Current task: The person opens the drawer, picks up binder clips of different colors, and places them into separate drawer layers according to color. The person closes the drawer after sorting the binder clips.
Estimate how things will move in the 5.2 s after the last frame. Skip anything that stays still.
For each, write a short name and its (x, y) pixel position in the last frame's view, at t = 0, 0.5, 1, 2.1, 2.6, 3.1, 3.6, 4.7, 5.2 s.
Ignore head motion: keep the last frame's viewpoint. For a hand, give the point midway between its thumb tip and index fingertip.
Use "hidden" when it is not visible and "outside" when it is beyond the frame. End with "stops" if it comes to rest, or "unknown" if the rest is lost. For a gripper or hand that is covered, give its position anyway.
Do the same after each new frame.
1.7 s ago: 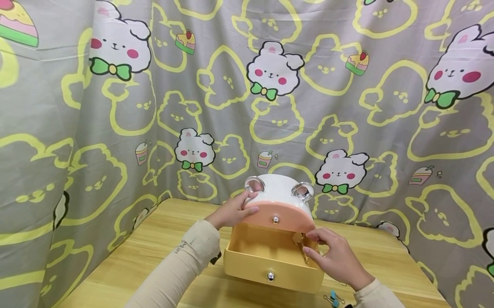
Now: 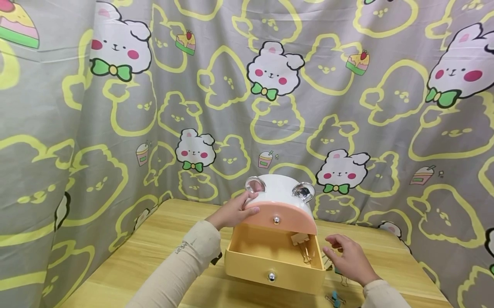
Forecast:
right hand: (325, 246) (326, 248) (326, 252) (323, 258) (325, 269) (328, 274) (329, 275) (327, 267) (328, 264)

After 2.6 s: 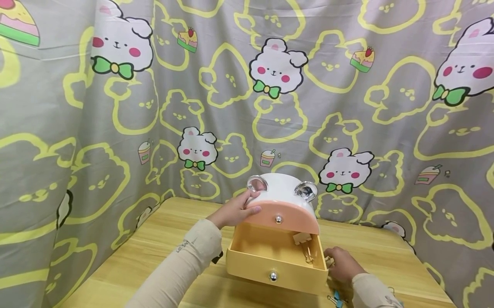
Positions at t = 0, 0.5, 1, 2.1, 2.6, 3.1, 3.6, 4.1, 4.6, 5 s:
medium yellow binder clip: (330, 262) (330, 265) (331, 267) (333, 263) (332, 259) (334, 256) (337, 255) (338, 251) (339, 247) (335, 246)
right hand: (327, 269) (330, 274) (332, 275) (330, 267) (331, 264) (333, 261) (335, 259) (336, 254) (337, 249) (333, 247)

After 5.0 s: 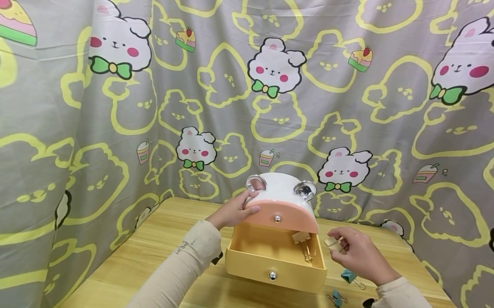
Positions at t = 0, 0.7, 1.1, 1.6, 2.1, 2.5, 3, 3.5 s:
medium yellow binder clip: (333, 245) (325, 242) (316, 241) (308, 242) (289, 260) stops
right hand: (332, 245) (323, 243) (314, 243) (306, 245) (304, 242) (311, 238) (320, 234) (324, 237)

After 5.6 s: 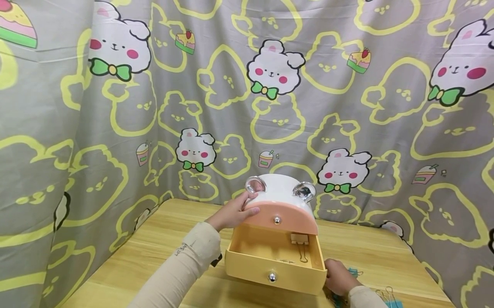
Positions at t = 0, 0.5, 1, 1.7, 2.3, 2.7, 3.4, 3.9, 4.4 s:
small yellow binder clip: hidden hidden (328, 270) (329, 268) (329, 261) (329, 256) (327, 249) (326, 245) (324, 242)

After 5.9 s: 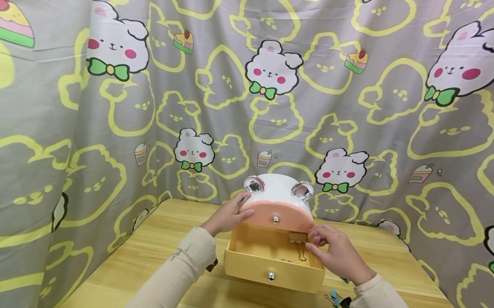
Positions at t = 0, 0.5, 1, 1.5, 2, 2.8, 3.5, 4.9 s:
yellow drawer with silver knob: (272, 264) (272, 264) (273, 264) (272, 255) (273, 245) (274, 240) stops
left hand: (253, 204) (235, 214) (234, 233) (238, 230) (241, 227) (238, 226) (240, 217) (261, 207)
right hand: (308, 245) (317, 234) (321, 244) (317, 241) (315, 237) (315, 236) (316, 247) (270, 269)

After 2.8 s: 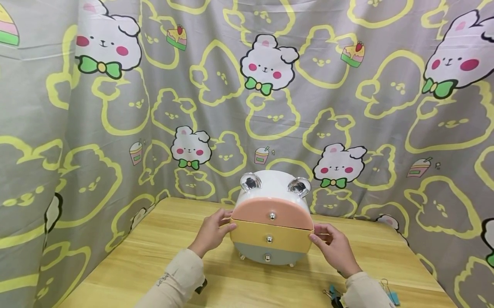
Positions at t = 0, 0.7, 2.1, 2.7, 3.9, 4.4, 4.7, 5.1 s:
gray-green drawer with silver knob: (269, 256) (269, 256) (269, 256) (266, 255) (267, 264) (267, 270) (268, 273) (266, 275)
left hand: (235, 223) (236, 215) (258, 205) (257, 205) unknown
right hand: (312, 232) (313, 243) (267, 266) (264, 266) (266, 281) (266, 292) (266, 300) (266, 303)

